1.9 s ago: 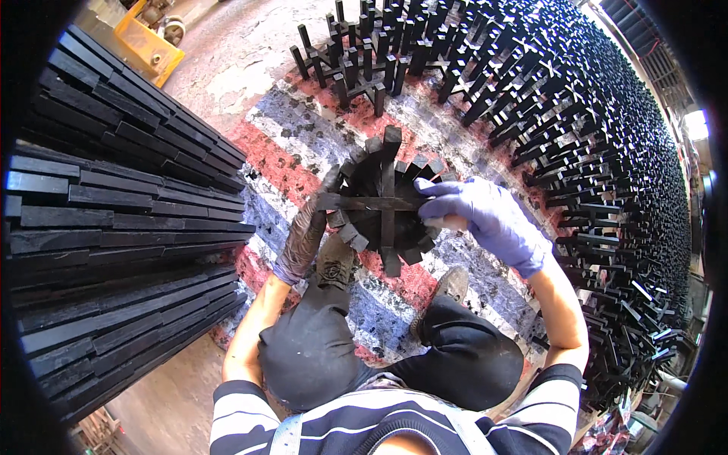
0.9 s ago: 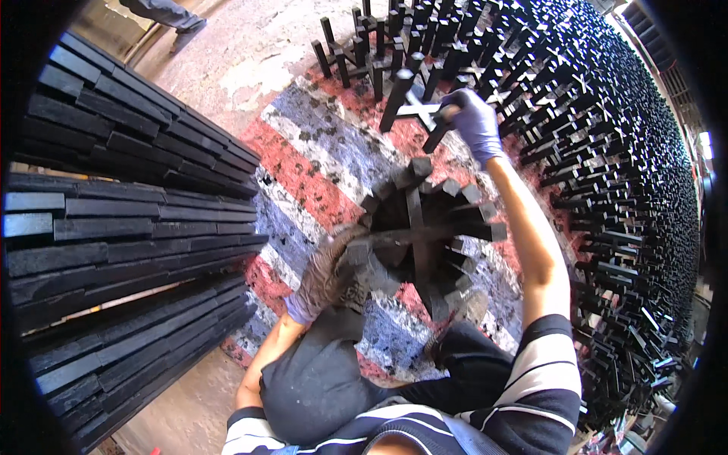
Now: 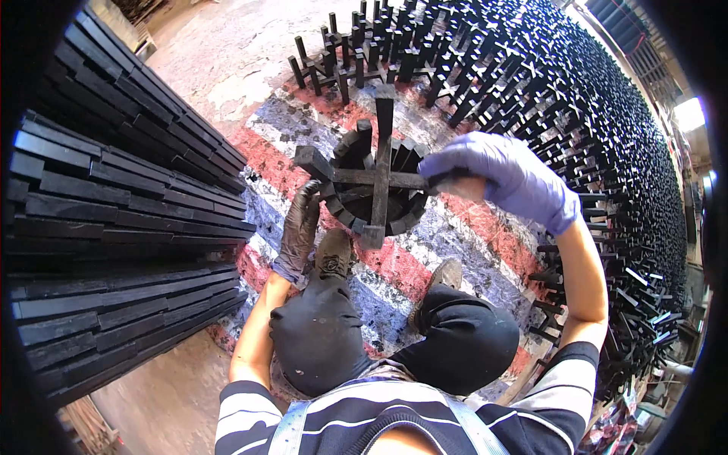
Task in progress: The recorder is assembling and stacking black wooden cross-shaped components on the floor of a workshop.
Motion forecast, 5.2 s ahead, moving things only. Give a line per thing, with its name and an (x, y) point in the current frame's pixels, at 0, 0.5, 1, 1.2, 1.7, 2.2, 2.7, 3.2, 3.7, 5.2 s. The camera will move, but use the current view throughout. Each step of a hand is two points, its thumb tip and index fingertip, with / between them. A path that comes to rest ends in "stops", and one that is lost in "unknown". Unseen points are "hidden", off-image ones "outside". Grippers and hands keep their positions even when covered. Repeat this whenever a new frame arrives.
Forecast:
stack of nested black wooden crosses: (375, 191) (374, 185) (374, 184) (365, 185) (417, 156) (506, 137) (516, 155) stops
black wooden cross stand: (381, 177) (390, 162) (371, 186) (361, 189) (404, 160) (494, 129) (518, 142) hidden hidden hidden
left hand: (315, 200)/(317, 183) (317, 209)/(319, 192) (303, 202)/(305, 187) (310, 204)/(312, 191) (383, 204)/(387, 183) (469, 149)/(470, 159) (363, 222)/(358, 210) (375, 276)/(383, 265) (336, 244)/(328, 237) (312, 213)/(310, 213)
right hand: (450, 192)/(436, 168) (454, 179)/(440, 156) (437, 186)/(416, 145) (446, 169)/(444, 145) (436, 195)/(430, 206) (523, 179)/(508, 170) (495, 235)/(480, 230) (464, 295)/(453, 277) (508, 324)/(505, 298) (527, 289)/(523, 281)

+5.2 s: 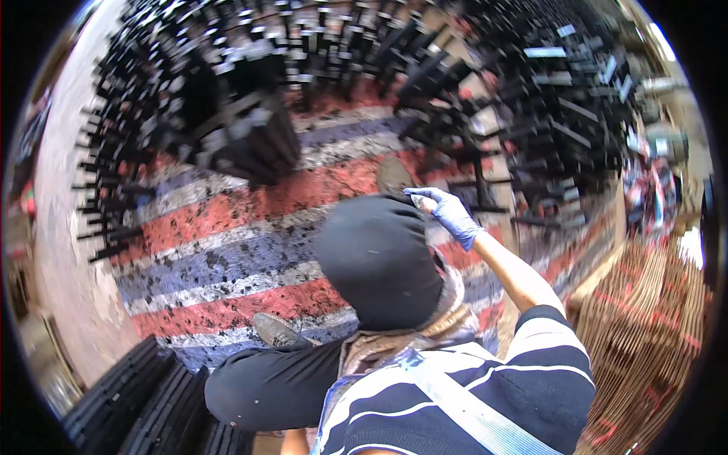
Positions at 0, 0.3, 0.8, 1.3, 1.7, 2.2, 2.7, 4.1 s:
black wooden cross stand: (478, 185) (478, 185) (509, 206) (234, 37) (192, 92) (209, 92) (209, 92) hidden
black wooden cross stand: hidden hidden hidden hidden hidden (446, 138) (460, 151) (191, 98)
left hand: (214, 320)/(216, 315) (206, 323)/(209, 311) (230, 304)/(231, 285) (245, 274)/(246, 259) (131, 166)/(137, 142) (136, 162)/(121, 129) (156, 146)/(147, 114) (130, 159)/(123, 127)
right hand: (421, 203)/(411, 195) (494, 219)/(496, 214) (531, 207)/(532, 200) outside (236, 36)/(223, 25) (441, 57)/(437, 42) (472, 154)/(472, 144) (434, 6)/outside

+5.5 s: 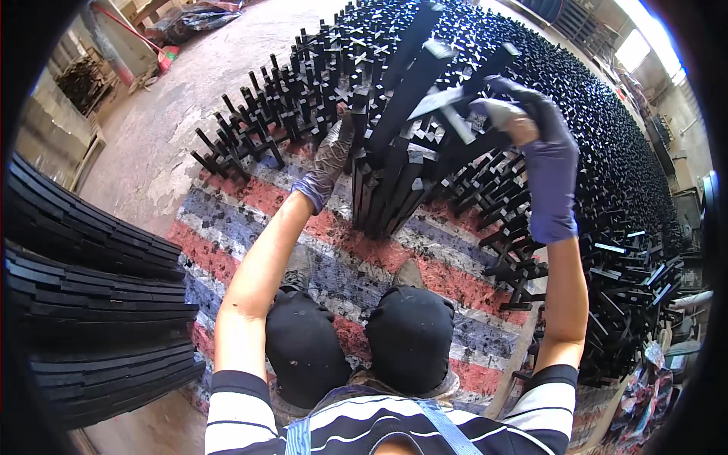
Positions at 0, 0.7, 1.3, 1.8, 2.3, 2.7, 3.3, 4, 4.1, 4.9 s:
black wooden cross stand: (441, 102) (394, 143) (394, 143) (394, 143) hidden hidden hidden hidden hidden hidden
black wooden cross stand: hidden hidden (515, 275) (526, 280) (453, 76) (397, 122) (401, 131) (401, 131) (401, 131) hidden
black wooden cross stand: hidden hidden hidden hidden hidden hidden hidden (516, 256) (528, 211) (411, 83)
left hand: (332, 136)/(334, 123) (307, 134)/(312, 124) (306, 141)/(306, 121) (283, 119)/(290, 110) (317, 120)/(318, 113) (320, 108)/(335, 108) (285, 112)/(297, 109) (307, 147)/(306, 131) (313, 139)/(313, 126) (319, 100)/(354, 111)
right hand: (504, 111)/(513, 85) (456, 128)/(462, 76) (509, 278)/(534, 273) (548, 288)/(549, 288) (560, 123)/(560, 96) (445, 116)/(448, 107) (463, 190)/(491, 148) (534, 258)/(540, 248) (563, 232)/(572, 214) (458, 87)/(450, 64)

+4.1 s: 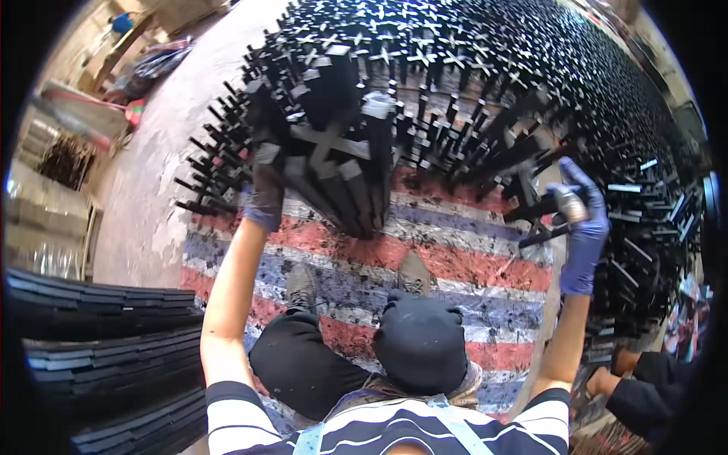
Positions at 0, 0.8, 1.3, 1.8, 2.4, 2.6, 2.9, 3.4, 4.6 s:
black wooden cross stand: (523, 176) (327, 81) (323, 128) (323, 128) (323, 128) (323, 128) (323, 128) (323, 128) hidden
black wooden cross stand: hidden hidden hidden (548, 218) (512, 43) (355, 12) (301, 65) (288, 91) (294, 96)
left hand: (280, 157)/(276, 143) (257, 126)/(302, 120) (250, 136)/(263, 121) (241, 158)/(254, 147) (245, 147)/(258, 133) (195, 125)/(223, 100) (214, 125)/(220, 94) (242, 142)/(239, 119) (193, 197)/(182, 173)
right hand: (567, 196)/(573, 172) (357, 75)/(343, 48) (380, 89)/(374, 56) (538, 218)/(555, 211) (588, 83)/(586, 69) outside outside outside (533, 197)/(538, 196)

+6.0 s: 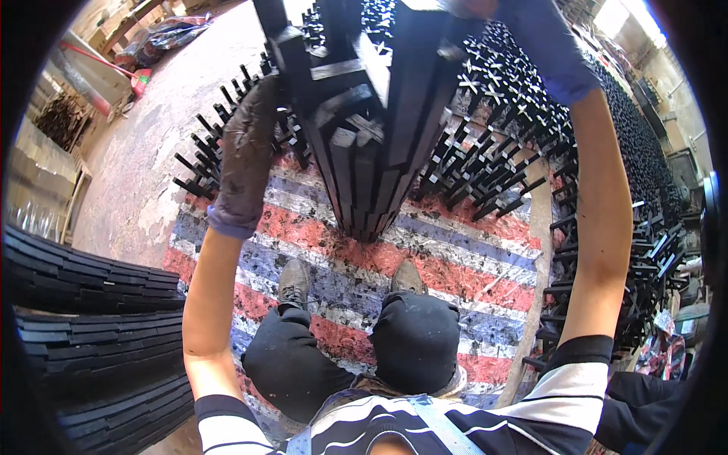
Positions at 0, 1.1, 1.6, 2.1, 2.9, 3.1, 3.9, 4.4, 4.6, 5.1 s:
black wooden cross stand: hidden (502, 186) (535, 175) (494, 11) (377, 33) (363, 43) hidden hidden hidden hidden
black wooden cross stand: hidden hidden hidden (465, 205) (465, 205) (465, 205) (460, 200) (598, 30) outside (392, 19)
left hand: (268, 99)/(278, 79) (251, 123)/(255, 103) (281, 113)/(285, 96) (285, 111)/(294, 98) (259, 80)/(276, 65) (265, 61)/(292, 58) (238, 117)/(238, 93) (275, 86)/(292, 75) (272, 83)/(292, 76) (257, 59)/(288, 49)
right hand: outside (477, 203)/(502, 186) (553, 185)/(555, 179) (601, 7)/outside outside outside (477, 208)/(482, 202) unknown

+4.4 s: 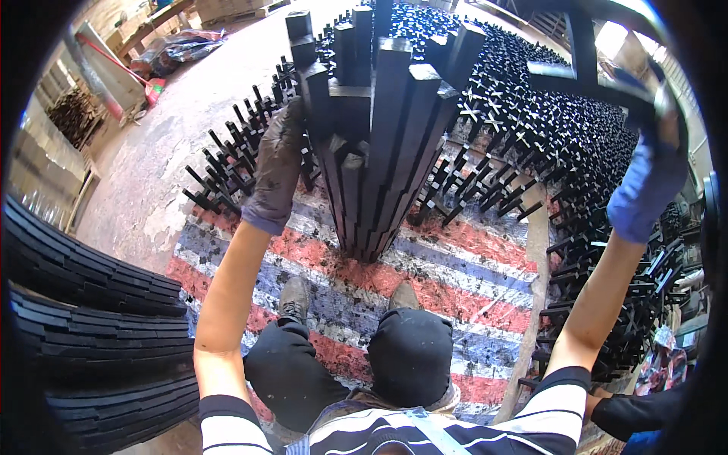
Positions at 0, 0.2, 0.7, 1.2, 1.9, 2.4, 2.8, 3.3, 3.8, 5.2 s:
stack of nested black wooden crosses: (373, 142) (373, 142) (373, 142) (373, 142) (373, 142) (373, 142) (373, 142) (425, 124) (436, 141) (197, 95)
black wooden cross stand: (586, 57) (497, 14) (397, 58) hidden hidden hidden hidden hidden hidden hidden
black wooden cross stand: hidden hidden hidden hidden (526, 150) outside outside hidden hidden hidden
left hand: (293, 113)/(308, 103) (290, 109)/(308, 103) (279, 87)/(306, 78) (265, 109)/(252, 87) (291, 99)/(302, 80) (316, 91)/(324, 78) (317, 90)/(328, 75) (303, 86)/(330, 78) (337, 222)/(331, 249) (157, 257)/(157, 237)
right hand: (657, 117)/(653, 88) outside (479, 19)/(460, 0) (487, 147)/(488, 133) (583, 160)/(584, 143) unknown

